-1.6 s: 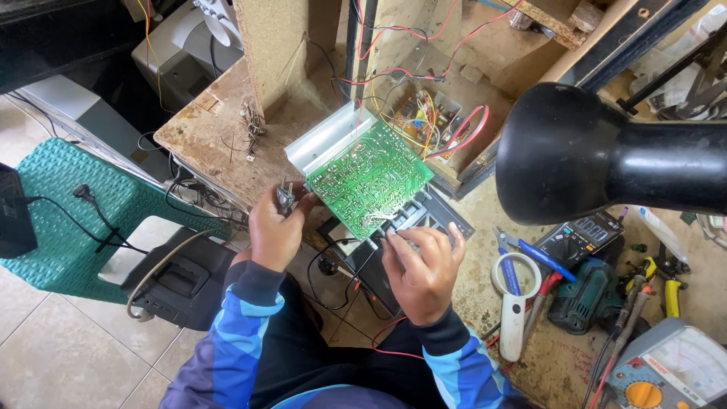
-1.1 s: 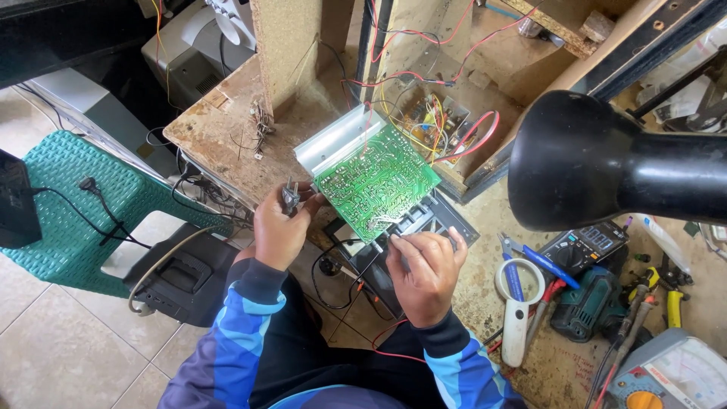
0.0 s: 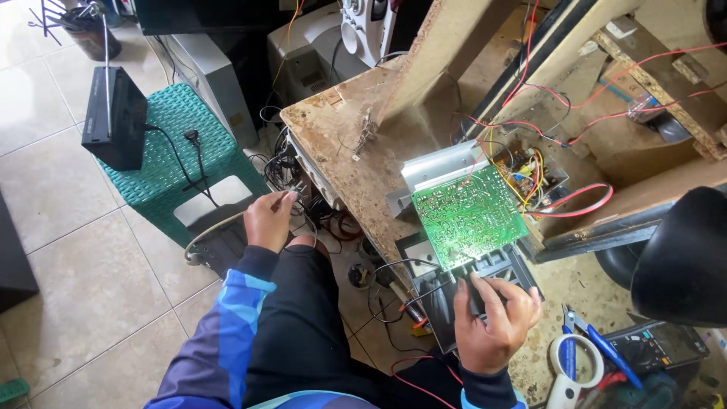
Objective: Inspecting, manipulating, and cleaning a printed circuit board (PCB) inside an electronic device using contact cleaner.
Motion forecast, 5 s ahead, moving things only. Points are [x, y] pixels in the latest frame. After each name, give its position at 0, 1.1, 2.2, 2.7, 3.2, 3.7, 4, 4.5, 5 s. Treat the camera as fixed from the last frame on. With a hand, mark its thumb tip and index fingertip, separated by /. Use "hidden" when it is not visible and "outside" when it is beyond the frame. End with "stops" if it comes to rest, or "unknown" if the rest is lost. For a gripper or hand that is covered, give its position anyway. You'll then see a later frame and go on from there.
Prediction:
thin black audio input cable: [381, 298] [381, 298] [360, 298] stops
left hand: [292, 193]/[291, 194] [306, 181]/[301, 177] [365, 314]/[358, 310] [366, 309]/[360, 306] [364, 303]/[356, 301] stops
right hand: [464, 278]/[471, 278] [530, 297]/[530, 291] [520, 334]/[492, 345] [521, 334]/[494, 346] [459, 287]/[472, 283] [457, 273]/[459, 277] [453, 273]/[457, 276] stops

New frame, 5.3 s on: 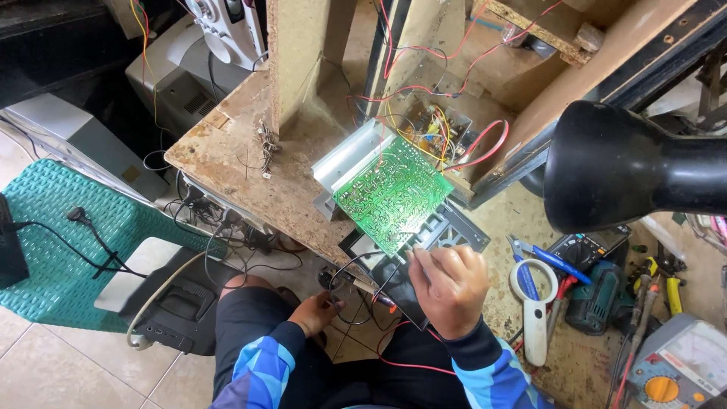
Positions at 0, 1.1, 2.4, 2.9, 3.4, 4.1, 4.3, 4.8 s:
orange and white contact cleaner spray can: hidden hidden [656, 52] [675, 64] outside [472, 373] [437, 322] [425, 300]
thin black audio input cable: [335, 298] [332, 300] hidden hidden [384, 309] stops
right hand: [411, 250]/[417, 253] [412, 247]/[417, 252] [641, 77]/[687, 32] [660, 65]/[702, 45] outside [465, 347]/[481, 302] [433, 293]/[454, 265] [420, 275]/[455, 251]

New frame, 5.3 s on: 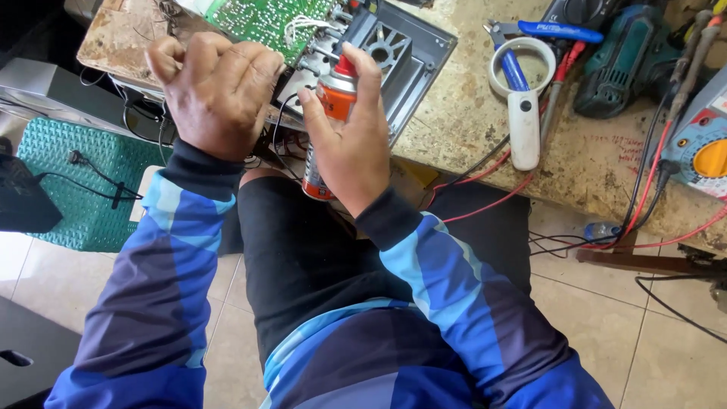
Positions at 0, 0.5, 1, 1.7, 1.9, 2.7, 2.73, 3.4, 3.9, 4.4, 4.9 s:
orange and white contact cleaner spray can: [329, 125] [316, 119] [360, 128] [375, 74] [372, 70] [379, 74] [379, 74] [380, 73] [388, 83] outside outside
left hand: [271, 55]/[276, 49] [276, 46]/[270, 51] [269, 41]/[267, 47] [266, 38]/[267, 41] [263, 37]/[268, 42] [260, 32]/[267, 44] [259, 32]/[267, 44] [255, 31]/[266, 47] [253, 28]/[264, 49] [282, 56]/[292, 60] [270, 90]/[291, 58]
right hand: [305, 94]/[342, 48] [294, 88]/[333, 43] [333, 109]/[280, 107] [333, 63]/[290, 70] [333, 62]/[295, 69] [333, 67]/[302, 65] [335, 67]/[303, 64] [334, 64]/[302, 65] [345, 68]/[311, 73] outside outside

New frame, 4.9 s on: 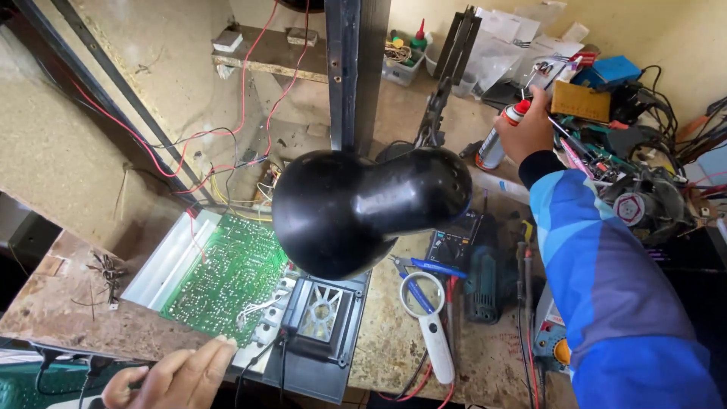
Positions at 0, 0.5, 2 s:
left hand: [209, 380]/[228, 337] [217, 345]/[225, 345] [203, 351]/[210, 350]
right hand: [501, 119]/[529, 89] [384, 298]/[391, 297] [253, 326]/[265, 324]

